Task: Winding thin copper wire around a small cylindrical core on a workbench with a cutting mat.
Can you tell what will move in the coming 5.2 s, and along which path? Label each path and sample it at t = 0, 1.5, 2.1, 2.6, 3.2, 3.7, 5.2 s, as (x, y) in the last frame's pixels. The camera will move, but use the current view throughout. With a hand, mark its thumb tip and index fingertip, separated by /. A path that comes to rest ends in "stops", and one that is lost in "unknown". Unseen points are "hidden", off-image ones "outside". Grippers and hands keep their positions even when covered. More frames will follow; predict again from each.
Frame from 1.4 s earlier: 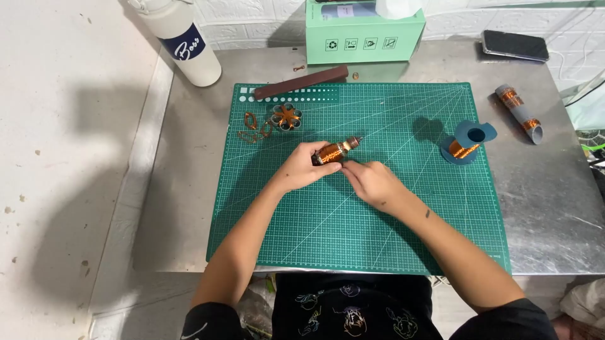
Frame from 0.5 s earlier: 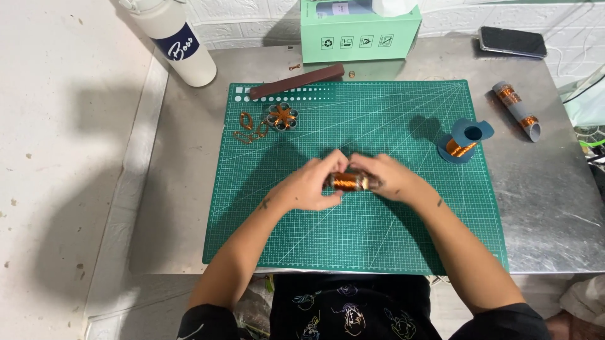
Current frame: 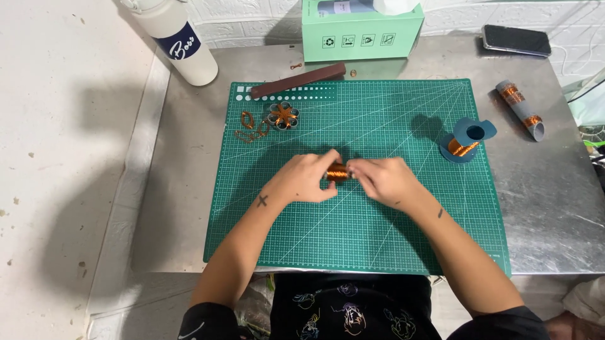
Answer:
small cylindrical core wound with copper wire: (339, 173) (347, 177) (344, 172) (341, 176) (339, 166) (334, 175) (338, 152)
blue spool of copper wire: (466, 140) (466, 140) (452, 144) (430, 153) (418, 157) (400, 151) (386, 151)
left hand: (332, 186)/(339, 165) (340, 191)/(342, 173) (337, 184)/(348, 161) (334, 187)/(343, 170) (334, 180)/(342, 158) (326, 187)/(331, 171) (341, 163)/(339, 151)
right hand: (357, 168)/(349, 170) (356, 172)/(350, 172) (355, 176)/(344, 172) (355, 174)/(350, 179) (351, 176)/(354, 186) (350, 171)/(347, 175) (347, 173)/(347, 172)

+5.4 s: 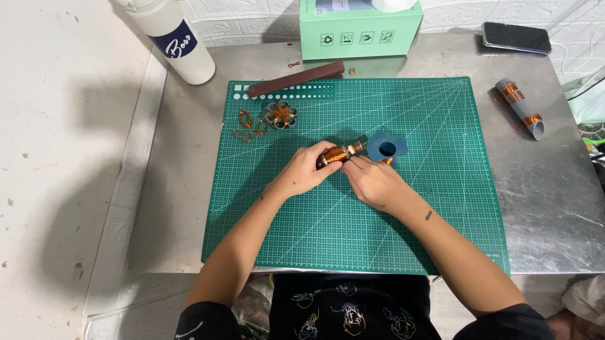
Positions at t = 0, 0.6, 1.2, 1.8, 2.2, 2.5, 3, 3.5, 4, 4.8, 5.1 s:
small cylindrical core wound with copper wire: (337, 154) (336, 152) (337, 151) (327, 143) (318, 137) (313, 132) (262, 111) (186, 102) (266, 112) (326, 145) (329, 153)
blue spool of copper wire: (386, 151) (386, 151) (386, 151) (386, 151) (381, 153) (376, 152) (388, 181) (444, 167) (440, 133) (450, 125) (450, 125)
left hand: (338, 164)/(337, 151) (342, 168)/(334, 146) (344, 165)/(342, 143) (336, 157)/(333, 134) (327, 148)/(321, 127) (323, 144)/(315, 123) (276, 116)/(261, 98) (200, 105)/(182, 95) (278, 121)/(267, 100) (332, 159)/(331, 137) (332, 166)/(335, 144)
right hand: (348, 173)/(350, 175) (348, 172)/(348, 171) (347, 167)/(351, 169) (343, 174)/(340, 143) (356, 159)/(358, 136) (358, 163)/(359, 132) (378, 192)/(371, 152) (437, 162)/(430, 126) (435, 125)/(443, 87) (340, 168)/(335, 164) (344, 168)/(342, 170)

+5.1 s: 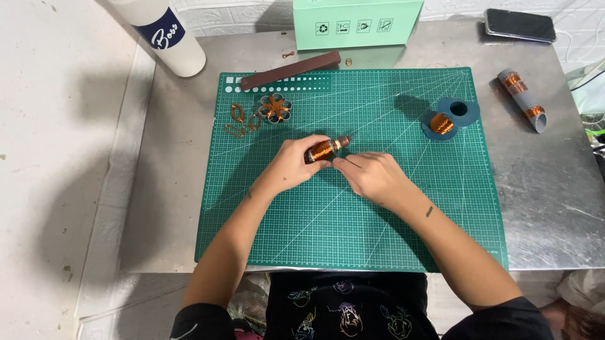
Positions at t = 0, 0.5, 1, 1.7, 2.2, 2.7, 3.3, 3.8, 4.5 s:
small cylindrical core wound with copper wire: (324, 149) (347, 172) (347, 164) (335, 158) (356, 173) (330, 142) (353, 175) (325, 139) (343, 180)
blue spool of copper wire: (449, 118) (449, 118) (449, 118) (449, 118) (449, 118) (436, 127) (426, 127) (408, 142) (397, 138)
left hand: (327, 163)/(330, 140) (339, 186)/(347, 156) (342, 177)/(352, 146) (327, 163)/(335, 145) (343, 176)/(355, 160) (326, 152)/(327, 131) (342, 180)/(353, 160) (325, 152)/(325, 126) (338, 196)/(343, 168)
right hand: (340, 165)/(338, 166) (352, 149)/(345, 153) (346, 162)/(335, 159) (344, 169)/(339, 169) (360, 146)/(352, 153) (340, 173)/(337, 174) (359, 149)/(349, 152) (339, 170)/(342, 173) (352, 156)/(353, 162)

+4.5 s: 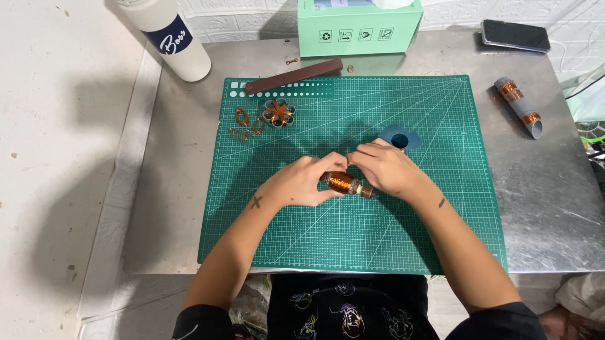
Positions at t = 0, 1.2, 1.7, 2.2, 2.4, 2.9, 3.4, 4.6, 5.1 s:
small cylindrical core wound with copper wire: (345, 183) (305, 124) (255, 102) (172, 99) (133, 105) (199, 95) (321, 138) (355, 179) (327, 149)
blue spool of copper wire: (398, 143) (380, 150) (381, 174) (420, 172) (441, 166) (454, 130) (458, 138) stops
left hand: (340, 198)/(346, 171) (315, 134)/(305, 120) (267, 109)/(256, 102) (188, 97)/(167, 98) (151, 102)/(133, 106) (216, 98)/(205, 91) (331, 152)/(323, 131) (346, 192)/(352, 165) (323, 162)/(327, 138)
right hand: (354, 160)/(355, 166) (366, 154)/(369, 135) (368, 186)/(366, 150) (404, 187)/(407, 145) (433, 165)/(430, 130) (408, 140)/(425, 104) (337, 164)/(331, 143) (359, 154)/(348, 159) (340, 175)/(341, 182)

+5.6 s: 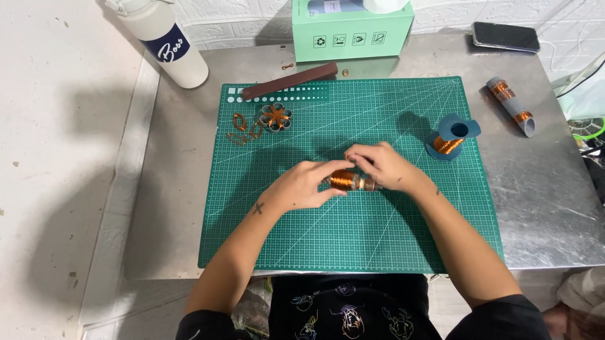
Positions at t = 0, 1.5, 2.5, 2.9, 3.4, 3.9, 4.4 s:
small cylindrical core wound with copper wire: (348, 180) (321, 154) (325, 159) (339, 185) (328, 161) (318, 142) (306, 130)
blue spool of copper wire: (451, 137) (415, 149) (400, 151) (393, 144) (388, 148) (388, 148) (373, 149)
left hand: (342, 193)/(352, 166) (313, 166)/(317, 145) (322, 170)/(324, 150) (331, 198)/(337, 178) (331, 178)/(336, 154) (329, 153)/(326, 134) (315, 139)/(314, 130)
right hand: (350, 156)/(343, 164) (339, 174)/(337, 178) (337, 172)/(338, 173) (341, 166)/(342, 168) (347, 168)/(355, 172) (330, 183)/(333, 149) (354, 159)/(355, 131)

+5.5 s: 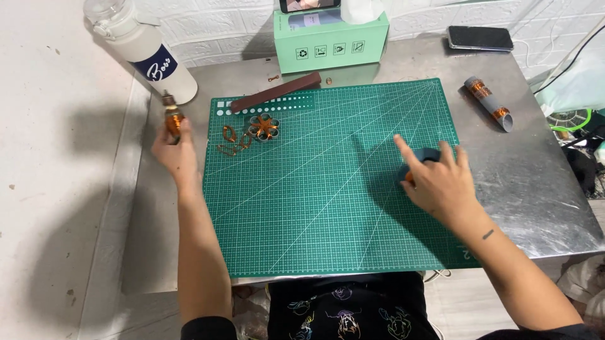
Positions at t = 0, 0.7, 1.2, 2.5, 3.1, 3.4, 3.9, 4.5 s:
small cylindrical core wound with copper wire: (173, 119) (205, 115) (305, 150) (324, 165) (341, 180) (331, 165) (325, 171) (330, 167)
blue spool of copper wire: (419, 167) (435, 140) (431, 145) stops
left hand: (186, 118)/(171, 118) (221, 118)/(204, 109) (315, 163)/(308, 138) (318, 175)/(321, 156) (338, 189)/(340, 163) (329, 176)/(332, 152) (321, 178)/(327, 155) (330, 177)/(332, 152)
right hand: (405, 186)/(399, 137) (403, 145)/(403, 118) (316, 174)/(320, 137) (334, 182)/(335, 186) (353, 156)/(346, 154) (339, 175)/(335, 177) (335, 183)/(331, 185) (339, 176)/(341, 177)

